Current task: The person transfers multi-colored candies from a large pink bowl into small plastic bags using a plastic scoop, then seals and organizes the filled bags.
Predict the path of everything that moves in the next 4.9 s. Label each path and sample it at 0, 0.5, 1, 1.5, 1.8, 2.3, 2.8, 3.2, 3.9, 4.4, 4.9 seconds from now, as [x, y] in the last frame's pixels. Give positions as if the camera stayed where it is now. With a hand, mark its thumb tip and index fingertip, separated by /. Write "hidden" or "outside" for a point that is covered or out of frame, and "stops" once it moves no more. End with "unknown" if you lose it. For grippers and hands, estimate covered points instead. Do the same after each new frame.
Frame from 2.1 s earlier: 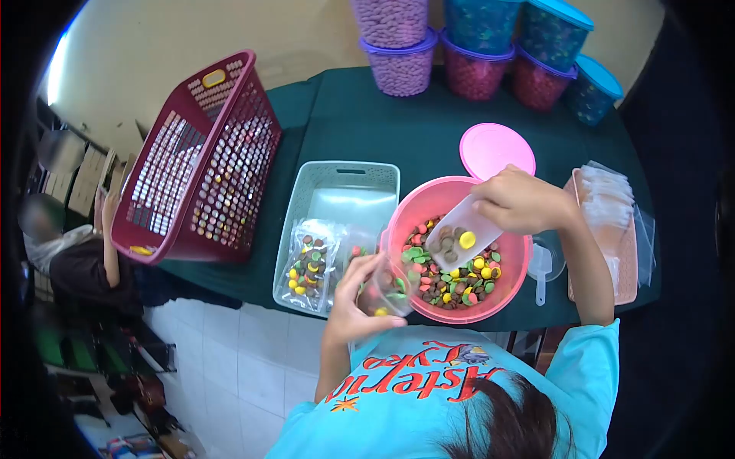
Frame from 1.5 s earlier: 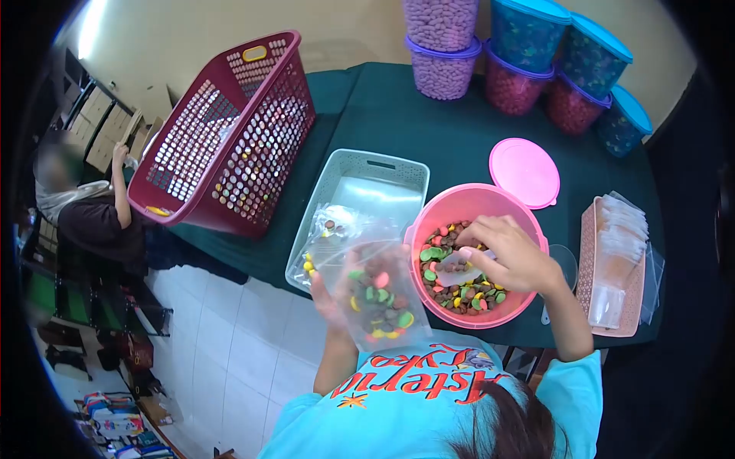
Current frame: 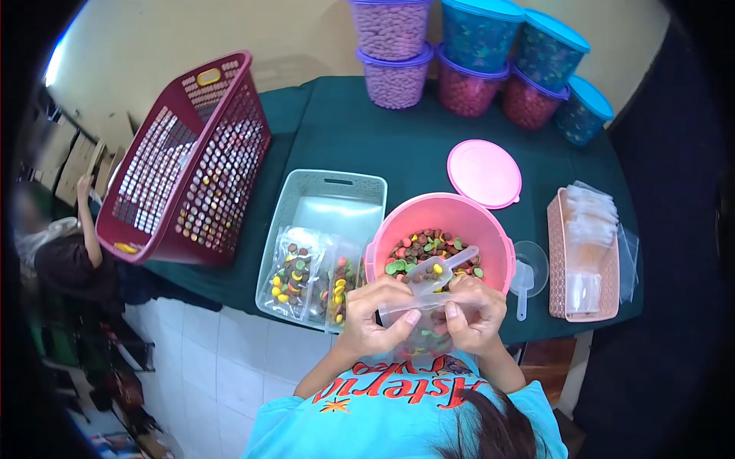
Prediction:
clear zip bag: [425, 329] [414, 338] [416, 337] [411, 339] [409, 351] [425, 366] [401, 350] [267, 298] [314, 269] stops
left hand: [413, 312]/[411, 302] [407, 329]/[405, 320] [416, 328]/[413, 323] [401, 328]/[405, 322] [387, 339]/[386, 336] [393, 367]/[399, 361] [402, 381]/[388, 350] [258, 304]/[254, 293] [317, 281]/[292, 242] [298, 274]/[283, 238] [533, 359]/[530, 337]
right hand: [445, 307]/[446, 305] [418, 330]/[417, 324] [425, 332]/[430, 318] [427, 335]/[434, 331] [435, 350]/[441, 346] [453, 355]/[457, 351] [446, 333]/[451, 320] [415, 317]/[413, 297] [432, 310]/[440, 296] [463, 311]/[469, 302] [590, 298]/[594, 289]

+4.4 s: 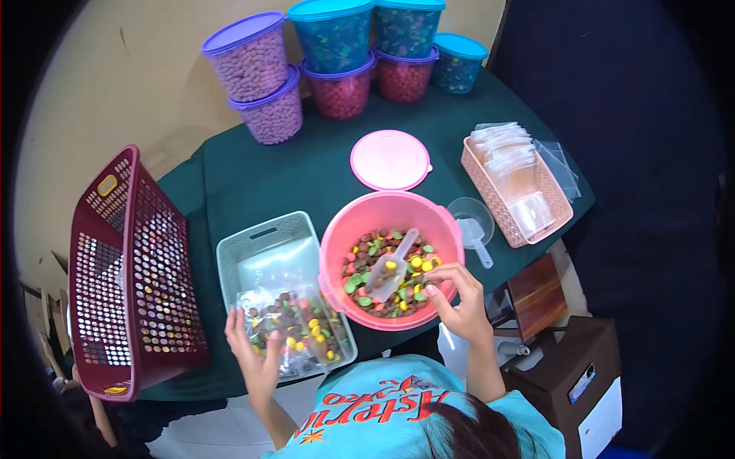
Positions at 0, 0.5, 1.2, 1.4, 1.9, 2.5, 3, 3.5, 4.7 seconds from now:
clear zip bag: hidden [541, 194] [539, 191] [545, 185] [549, 193] [551, 223] [465, 306] [382, 333] [458, 296]
left hand: [272, 335]/[242, 310] [518, 295]/[504, 278] [544, 212]/[537, 198] [539, 203]/[527, 187] [529, 189]/[527, 176] [555, 251]/[515, 199] unknown
right hand: [432, 289]/[433, 279] [541, 215]/[539, 206] [536, 220]/[528, 188] [546, 190]/[546, 187] [549, 189]/[547, 188] [532, 228]/[539, 193] [457, 297]/[461, 289] [409, 303]/[404, 298] [484, 256]/[483, 252]

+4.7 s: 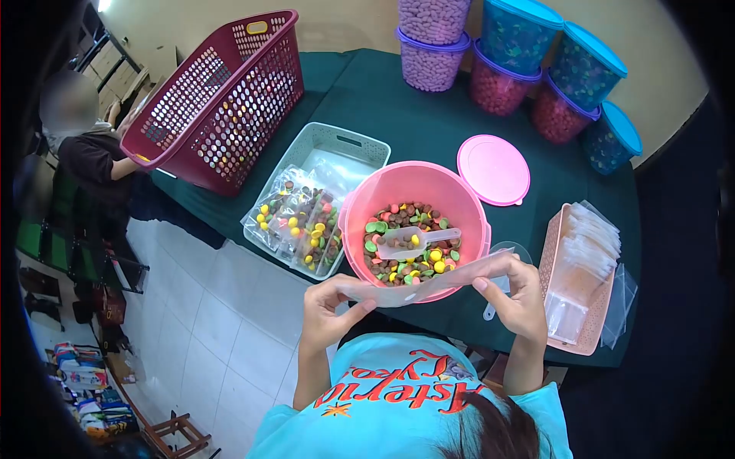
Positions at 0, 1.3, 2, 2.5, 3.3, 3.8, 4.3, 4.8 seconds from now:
translucent plastic scoop: [409, 241] [409, 241] [404, 244] [408, 200] [392, 216] [392, 220] [390, 226] [397, 247]
clear zip bag: [419, 289] [361, 241] [305, 252] [319, 239] [326, 228] [326, 233] stops
left hand: [371, 303]/[369, 290] [394, 284]/[402, 225] [301, 287]/[315, 218] [297, 266]/[341, 215] [299, 247]/[349, 209] [303, 254]/[347, 212] [308, 257]/[349, 213] [310, 263]/[349, 216]
right hand: [475, 284]/[477, 280] [397, 271]/[404, 265] [421, 247]/[431, 236] [430, 213]/[429, 198] [411, 223]/[400, 206] [413, 229]/[399, 211] [404, 230]/[394, 219] [416, 248]/[402, 247]

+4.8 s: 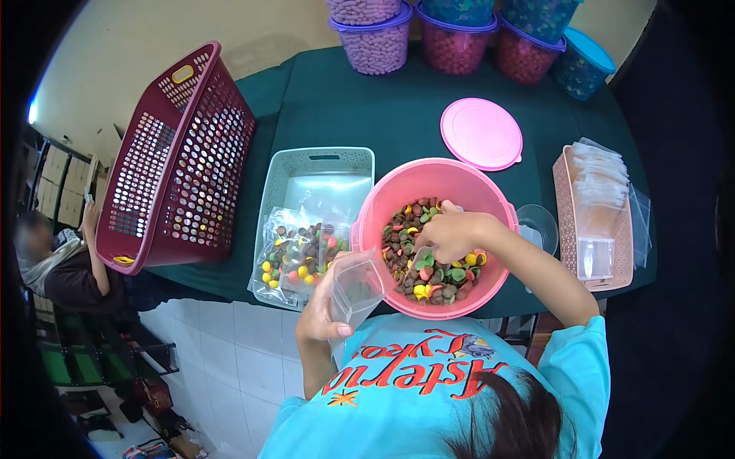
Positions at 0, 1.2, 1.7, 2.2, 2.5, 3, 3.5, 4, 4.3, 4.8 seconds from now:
translucent plastic scoop: [423, 260] [496, 187] [461, 197] [459, 197] [463, 197] [471, 212] [439, 229] [439, 256] [434, 269] [436, 270]
clear zip bag: [356, 294] [426, 238] [426, 236] [427, 239] [426, 239] [357, 267] [358, 264] [358, 263] [358, 264] [300, 275]
left hand: [351, 333]/[365, 255] [447, 266]/[412, 204] [443, 265]/[409, 204] [446, 264]/[408, 204] [445, 265]/[408, 203] [277, 285]/[317, 189] [287, 236]/[375, 198] [292, 235]/[377, 201] [289, 234]/[384, 202] [217, 282]/[278, 201]
right hand: [444, 255]/[426, 257] [526, 166]/[507, 163] [485, 173]/[495, 175] [489, 188]/[495, 177] [494, 182]/[496, 173] [500, 207]/[500, 187] [457, 229]/[453, 217] [465, 246]/[449, 237] [457, 259]/[437, 253] [453, 253]/[452, 253]

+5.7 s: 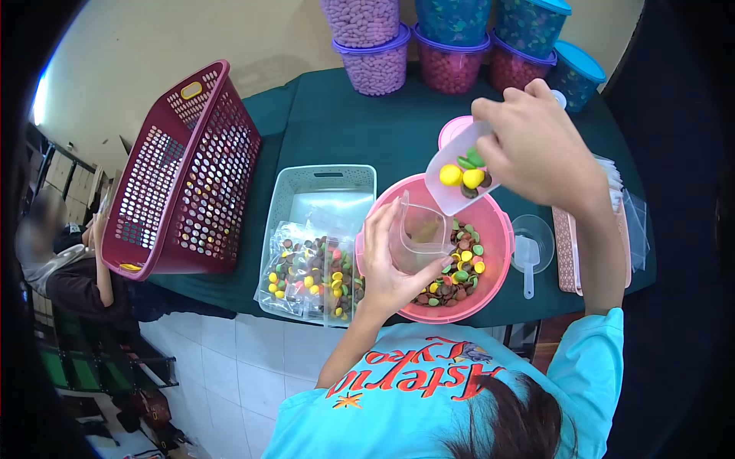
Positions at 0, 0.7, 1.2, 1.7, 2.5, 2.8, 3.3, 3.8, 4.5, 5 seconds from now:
translucent plastic scoop: [464, 168] [475, 184] [443, 244] [450, 241] stops
clear zip bag: [420, 239] [409, 238] [395, 231] [411, 232] [402, 304] [424, 321] [445, 305] [450, 301] stops
left hand: [445, 261]/[397, 199] [434, 258]/[390, 200] [419, 250]/[366, 201] [369, 252]/[345, 195] [377, 297]/[372, 253] [414, 306]/[421, 289] [409, 285]/[409, 285] [420, 279]/[419, 280] [428, 281]/[431, 274] [435, 282]/[437, 275]
right hand: [490, 138]/[498, 135] [503, 169]/[507, 157] [429, 252]/[446, 217] [444, 269]/[438, 236] [424, 357]/[427, 300] [442, 326]/[438, 293] [469, 274]/[460, 270] [480, 270]/[477, 270] [471, 273]/[471, 272] [462, 277]/[460, 274]

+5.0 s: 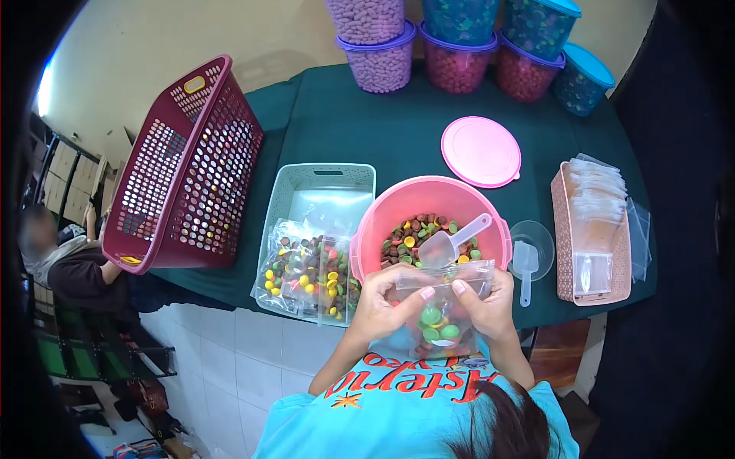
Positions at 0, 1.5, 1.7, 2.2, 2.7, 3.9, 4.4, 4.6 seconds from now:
clear zip bag: [443, 310] [442, 315] [442, 316] [436, 309] [407, 274] [411, 288] [301, 297] [277, 287]
left hand: [426, 289]/[429, 282] [437, 290]/[435, 284] [439, 290]/[436, 286] [405, 287]/[407, 285] [348, 263]/[363, 257] [356, 314]/[365, 270] [311, 321]/[306, 291] [277, 303]/[274, 279]
right hand: [454, 285]/[453, 283] [450, 289]/[448, 285] [453, 289]/[450, 286] [471, 279]/[468, 280] [445, 337]/[443, 285] [448, 320]/[462, 305] [358, 349]/[369, 323] [362, 362]/[369, 337]

